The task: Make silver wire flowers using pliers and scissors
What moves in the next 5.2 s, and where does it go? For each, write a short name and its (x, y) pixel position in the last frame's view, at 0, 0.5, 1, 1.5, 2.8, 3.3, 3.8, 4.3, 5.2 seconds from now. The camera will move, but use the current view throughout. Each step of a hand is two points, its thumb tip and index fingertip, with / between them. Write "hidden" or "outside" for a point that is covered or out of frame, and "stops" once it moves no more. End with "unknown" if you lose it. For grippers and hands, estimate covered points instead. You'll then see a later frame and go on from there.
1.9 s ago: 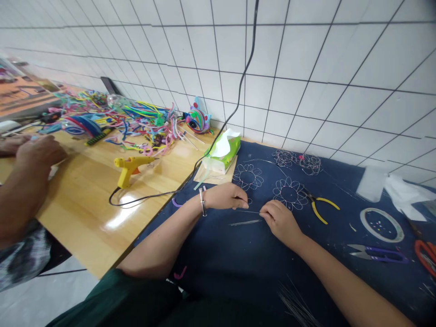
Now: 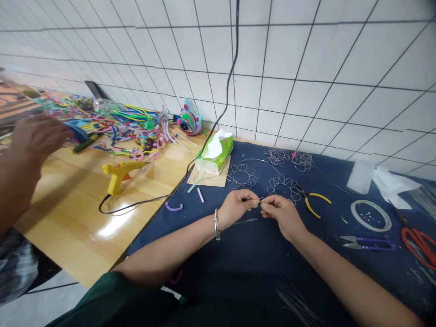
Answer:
thin silver wire piece: (260, 201) (261, 202) (261, 203) (259, 203) (238, 201) (238, 202) (238, 202) hidden hidden
thin silver wire piece: hidden hidden hidden hidden hidden (242, 218) (250, 211) (251, 212) (258, 203)
left hand: (259, 202)/(259, 203) (261, 203)/(260, 205) (260, 204)/(261, 205) (259, 205)/(259, 206) (231, 197)/(233, 200) (227, 200)/(221, 201) (237, 200)/(237, 201) (241, 214)/(246, 218) (250, 202)/(252, 203)
right hand: (264, 204)/(263, 204) (265, 203)/(264, 203) (265, 204)/(263, 204) (263, 206)/(263, 206) (255, 221)/(253, 221) (257, 218)/(256, 222) (263, 210)/(262, 215) (262, 211)/(261, 215) (266, 207)/(263, 207)

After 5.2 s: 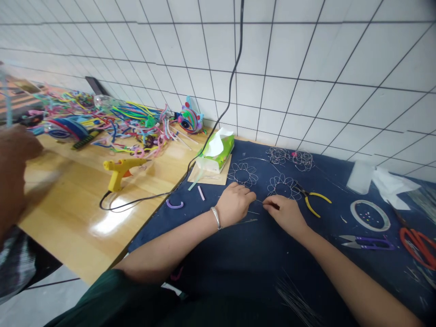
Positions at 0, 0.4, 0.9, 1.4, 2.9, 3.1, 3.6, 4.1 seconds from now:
thin silver wire piece: (259, 202) (261, 197) (261, 197) (262, 200) (240, 201) (240, 201) hidden hidden
thin silver wire piece: hidden hidden hidden hidden (245, 216) (251, 208) (254, 206) (256, 207)
left hand: (251, 200)/(252, 202) (257, 199)/(260, 200) (259, 200)/(259, 199) (261, 201)/(260, 201) (229, 200)/(232, 204) (228, 195)/(231, 199) (245, 201)/(249, 205) (243, 204)/(246, 207)
right hand: (267, 206)/(264, 206) (265, 203)/(265, 202) (267, 202)/(266, 202) (267, 202)/(266, 202) (259, 213)/(259, 218) (262, 210)/(262, 215) stops

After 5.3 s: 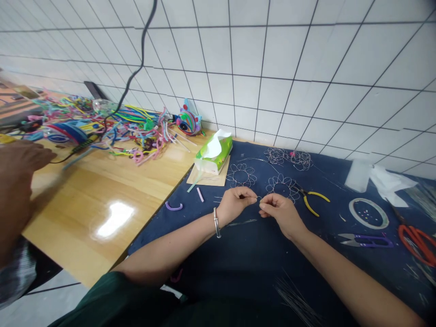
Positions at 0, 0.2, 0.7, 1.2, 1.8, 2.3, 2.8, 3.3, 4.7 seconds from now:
thin silver wire piece: (259, 198) (260, 199) (259, 199) (260, 201) (260, 200) (257, 199) (232, 198) (234, 201) (243, 201)
small bunch of straight wires: (242, 222) (242, 222) (242, 222) (242, 222) (242, 222) (242, 222) (239, 226) (237, 239) (236, 234)
left hand: (257, 199)/(257, 199) (259, 201)/(258, 201) (256, 205)/(258, 203) (258, 208)/(260, 204) (259, 206)/(259, 204) (254, 204)/(255, 203) (225, 198)/(229, 200) (230, 200)/(233, 206) (245, 196)/(248, 198)
right hand: (263, 204)/(262, 204) (263, 204)/(263, 203) (263, 205)/(263, 205) (264, 204)/(265, 205) (263, 204)/(264, 204) (260, 205)/(259, 205) (252, 224)/(254, 227) (249, 234)/(250, 236) unknown

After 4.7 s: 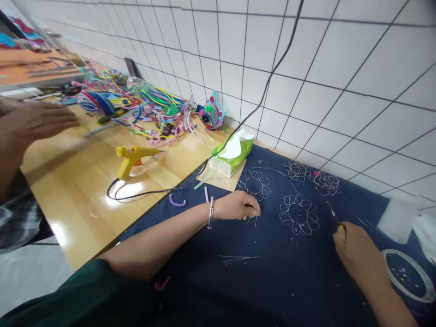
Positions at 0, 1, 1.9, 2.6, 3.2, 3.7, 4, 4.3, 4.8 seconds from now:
thin silver wire piece: (253, 219) (262, 230) (260, 236) (262, 240) (262, 238) (262, 233) (263, 237) stops
yellow-handled pliers: hidden (289, 247) (287, 251) (284, 255) (284, 253) (286, 252) (283, 253) stops
left hand: (257, 214)/(260, 216) (267, 225)/(264, 227) (265, 231)/(263, 234) (264, 231)/(264, 237) (264, 229)/(264, 234) (266, 228)/(266, 231) (268, 233)/(267, 236) stops

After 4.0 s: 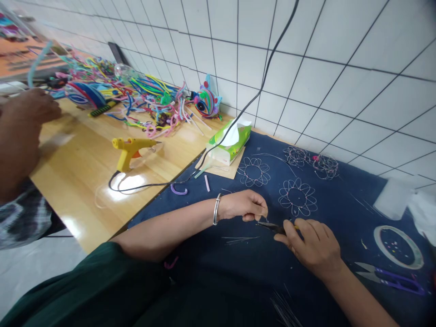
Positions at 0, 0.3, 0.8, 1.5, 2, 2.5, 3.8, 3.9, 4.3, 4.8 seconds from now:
thin silver wire piece: (263, 219) (263, 219) (263, 221) (263, 221) (262, 221) (262, 220) (263, 222) (263, 222) (257, 218) (250, 213)
yellow-handled pliers: (282, 231) (282, 231) (282, 232) (282, 233) (281, 233) (281, 233) (278, 235) (278, 235) (286, 226) (290, 226)
left hand: (268, 214)/(266, 217) (268, 215)/(266, 218) (267, 216)/(265, 220) (267, 217)/(265, 221) (266, 217)/(265, 220) (266, 215)/(265, 218) (266, 216)/(268, 222) (266, 216)/(267, 223) (250, 194)/(252, 196) (256, 199)/(257, 201)
right hand: (281, 239)/(285, 224) (281, 238)/(284, 224) (281, 240)/(284, 226) (281, 240)/(284, 226) (281, 240)/(284, 226) (280, 240)/(283, 226) (276, 241)/(280, 232) (276, 241)/(280, 233) (281, 232)/(285, 220) (284, 229)/(288, 219)

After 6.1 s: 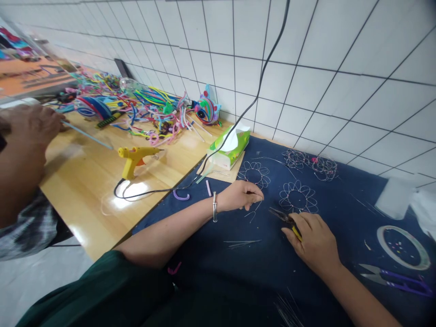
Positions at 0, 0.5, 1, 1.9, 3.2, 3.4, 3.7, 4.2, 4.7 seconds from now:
thin silver wire piece: (260, 202) (265, 210) (265, 212) (264, 213) (265, 215) stops
yellow-handled pliers: (292, 225) (289, 225) (288, 226) (287, 228) (282, 228) stops
left hand: (261, 199)/(263, 200) (265, 204)/(265, 206) (266, 208)/(266, 210) (266, 208)/(266, 210) (267, 208)/(266, 212) (267, 210)/(267, 213) (268, 212)/(267, 214) (268, 214)/(267, 216) (266, 210)/(265, 214)
right hand: (287, 231)/(291, 217) (285, 235)/(290, 218) (285, 236)/(289, 220) (285, 236)/(289, 223) (281, 238)/(284, 223) stops

